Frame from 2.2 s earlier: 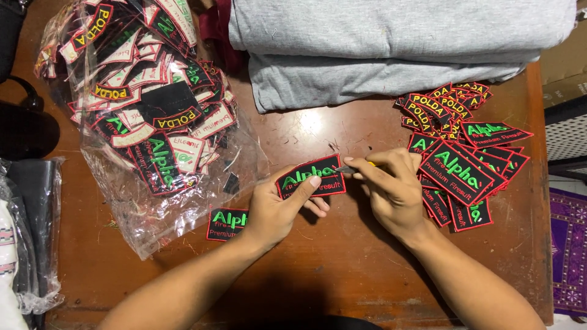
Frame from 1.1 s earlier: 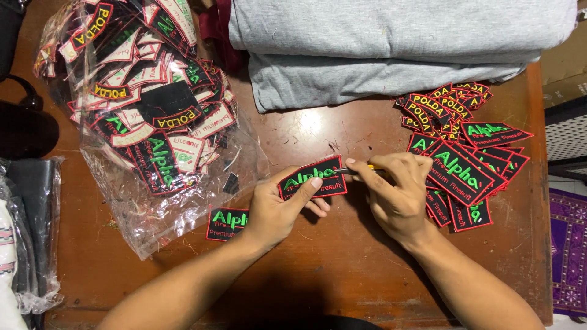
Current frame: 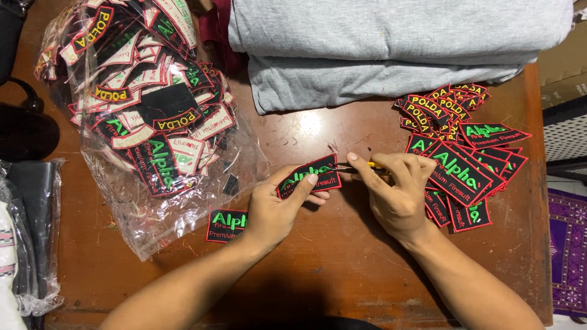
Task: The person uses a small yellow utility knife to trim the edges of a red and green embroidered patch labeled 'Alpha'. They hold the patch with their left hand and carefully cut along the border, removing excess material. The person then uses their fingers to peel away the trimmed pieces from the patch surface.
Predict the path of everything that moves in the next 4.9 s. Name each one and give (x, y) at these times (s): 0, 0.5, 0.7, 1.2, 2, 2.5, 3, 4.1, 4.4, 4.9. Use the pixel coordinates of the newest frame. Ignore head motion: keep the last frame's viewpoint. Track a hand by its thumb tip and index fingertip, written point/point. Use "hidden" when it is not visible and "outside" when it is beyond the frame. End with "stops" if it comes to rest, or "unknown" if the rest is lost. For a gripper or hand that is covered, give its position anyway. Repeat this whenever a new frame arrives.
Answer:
black Alpha patch with red border: (308, 177) (306, 181) (303, 178) (304, 176) (306, 179) (306, 179) (306, 178) (299, 171) stops
small yellow thread snips: (367, 168) (361, 180) (364, 182) (361, 170) stops
left hand: (314, 177)/(321, 172) (316, 177)/(318, 176) (313, 173)/(316, 173) (312, 173)/(317, 169) (313, 175)/(318, 170) (313, 176)/(318, 171) (312, 176)/(317, 172) (305, 169)/(309, 163) stops
right hand: (363, 167)/(349, 159) (351, 180)/(342, 176) (357, 181)/(344, 180) (353, 173)/(344, 163) (350, 174)/(342, 164) (350, 176)/(343, 166) (350, 175)/(343, 166) (354, 177)/(346, 166) (352, 173)/(344, 163) (352, 175)/(341, 168)

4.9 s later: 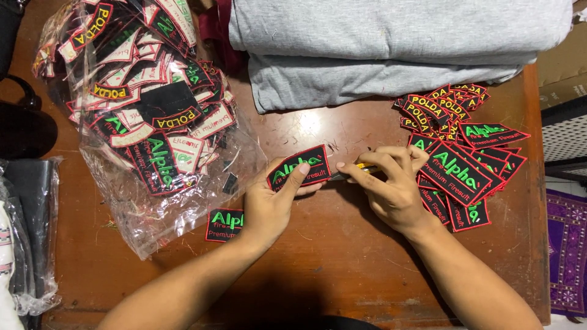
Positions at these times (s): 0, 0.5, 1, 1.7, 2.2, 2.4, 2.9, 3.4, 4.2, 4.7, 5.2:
small yellow thread snips: (359, 170) (359, 169) (361, 165) (360, 167) (359, 168) (359, 168) (361, 168) (366, 162) (354, 180) stops
right hand: (352, 175)/(341, 167) (351, 175)/(341, 168) (351, 173)/(343, 159) (349, 175)/(340, 164) (350, 175)/(341, 165) (350, 174)/(341, 166) (351, 173)/(343, 166) (352, 170)/(348, 154) (343, 188)/(336, 175) (346, 185)/(344, 172) (347, 183)/(346, 169)

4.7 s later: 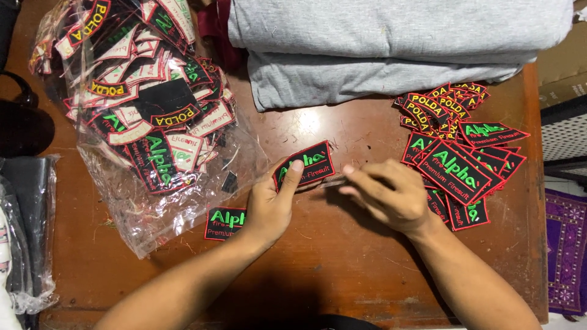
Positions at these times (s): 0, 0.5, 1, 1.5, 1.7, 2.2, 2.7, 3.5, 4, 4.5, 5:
small yellow thread snips: (352, 179) (352, 177) (346, 185) (346, 182) (343, 176) (339, 185) (338, 187) (354, 171) (346, 184) (345, 181) (346, 179)
left hand: (297, 163)/(315, 161) (298, 164)/(315, 162) (297, 163)/(315, 161) (301, 164)/(318, 164) (302, 164)/(321, 163) (297, 165)/(312, 163) (298, 163)/(313, 160) (302, 165)/(309, 161) (307, 169)/(308, 160) (309, 171)/(310, 164) (314, 173)/(310, 165)
right hand: (346, 184)/(344, 171) (347, 182)/(346, 168) (338, 192)/(336, 178) (341, 190)/(339, 176) (342, 183)/(340, 169) (337, 190)/(331, 178) (335, 194)/(332, 182) (350, 177)/(350, 157) (342, 185)/(337, 168) (343, 183)/(338, 166) (345, 179)/(338, 162)

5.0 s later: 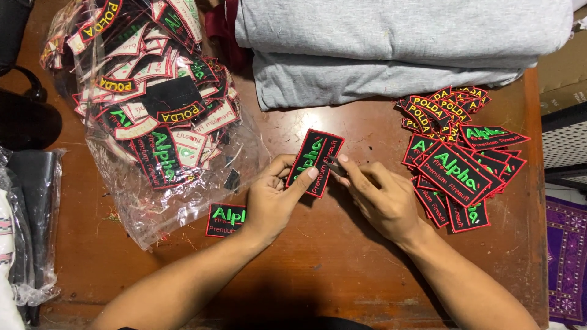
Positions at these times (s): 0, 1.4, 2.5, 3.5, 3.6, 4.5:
small yellow thread snips: (348, 177) (345, 181) (343, 182) (365, 164) (373, 158) (367, 177)
left hand: (316, 171)/(313, 163) (313, 170)/(311, 161) (315, 172)/(313, 165) (311, 169)/(310, 160) (310, 172)/(309, 163) (323, 179)/(303, 147)
right hand: (346, 178)/(340, 160) (347, 181)/(339, 167) (345, 185)/(338, 172) (366, 170)/(361, 148) (376, 162)/(370, 137) (337, 180)/(340, 182)

